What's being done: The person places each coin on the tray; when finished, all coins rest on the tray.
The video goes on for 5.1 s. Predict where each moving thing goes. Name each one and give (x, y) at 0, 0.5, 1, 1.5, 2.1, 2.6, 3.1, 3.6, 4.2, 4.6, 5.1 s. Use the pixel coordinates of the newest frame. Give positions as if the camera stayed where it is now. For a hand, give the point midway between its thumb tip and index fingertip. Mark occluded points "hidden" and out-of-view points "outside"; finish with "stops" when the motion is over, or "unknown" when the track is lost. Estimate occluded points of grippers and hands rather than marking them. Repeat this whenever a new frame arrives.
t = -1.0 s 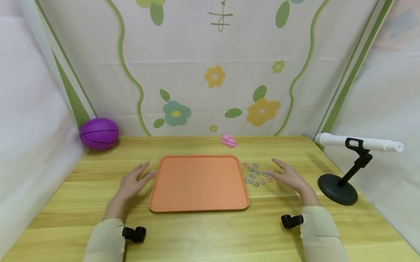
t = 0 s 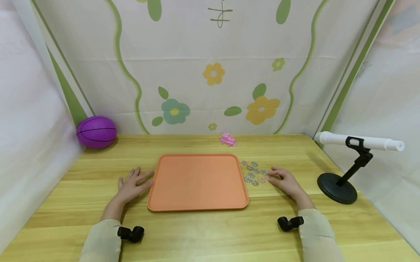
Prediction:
copper coin: (268, 178) (268, 178) (268, 178) (269, 177) (270, 177) (256, 165) (215, 152) (186, 153) (170, 162) (168, 166) (167, 166)
right hand: (269, 178) (269, 178) (269, 179) (271, 179) (270, 177) (255, 165) (215, 152) (184, 152) (168, 160) (166, 163) (165, 165)

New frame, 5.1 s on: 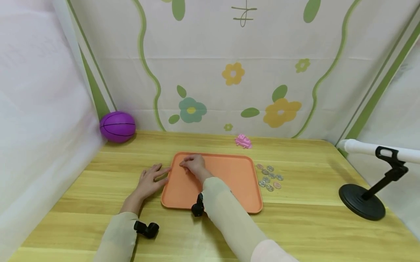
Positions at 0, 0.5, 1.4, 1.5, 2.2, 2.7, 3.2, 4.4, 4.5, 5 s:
right hand: (180, 163) (180, 162) (190, 153) (192, 152) (233, 150) (270, 158) (282, 169) (282, 178) stops

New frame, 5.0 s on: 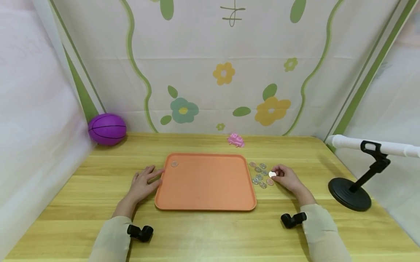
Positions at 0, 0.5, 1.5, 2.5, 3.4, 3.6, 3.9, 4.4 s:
silver coin: (272, 174) (272, 174) (245, 147) (198, 152) (186, 163) stops
right hand: (274, 176) (273, 175) (246, 147) (197, 151) (186, 162) (185, 162) (186, 163) (189, 160)

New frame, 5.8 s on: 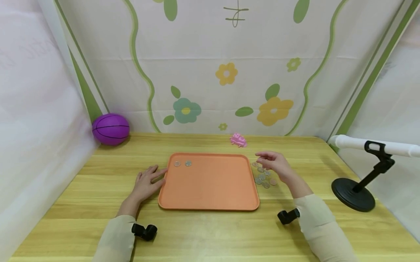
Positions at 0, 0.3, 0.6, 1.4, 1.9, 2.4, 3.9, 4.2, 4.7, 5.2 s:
copper coin: (273, 182) (273, 182) (273, 182) (273, 182) (274, 183) (275, 181) (218, 152) (210, 156) (201, 161) (200, 164)
right hand: (257, 158) (273, 167) (277, 171) (273, 180) (273, 183) (275, 183) (217, 151) (209, 156) (201, 160) (200, 162)

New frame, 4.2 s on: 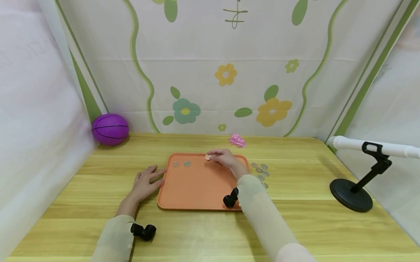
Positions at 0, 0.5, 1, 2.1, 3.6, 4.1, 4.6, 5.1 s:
copper coin: (209, 156) (200, 161) (199, 164) stops
right hand: (208, 156) (200, 161) (199, 162) (213, 155) (268, 164) stops

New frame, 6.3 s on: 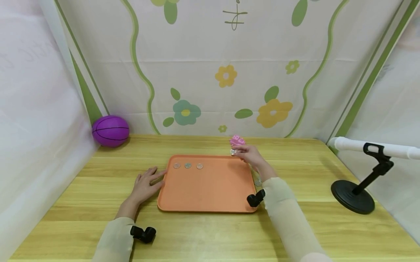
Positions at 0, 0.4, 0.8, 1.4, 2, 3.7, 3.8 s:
silver coin: (234, 152) (218, 157) (213, 163) (212, 166) stops
right hand: (234, 152) (217, 156) (212, 163) (212, 166) (220, 157) (270, 173) (270, 173)

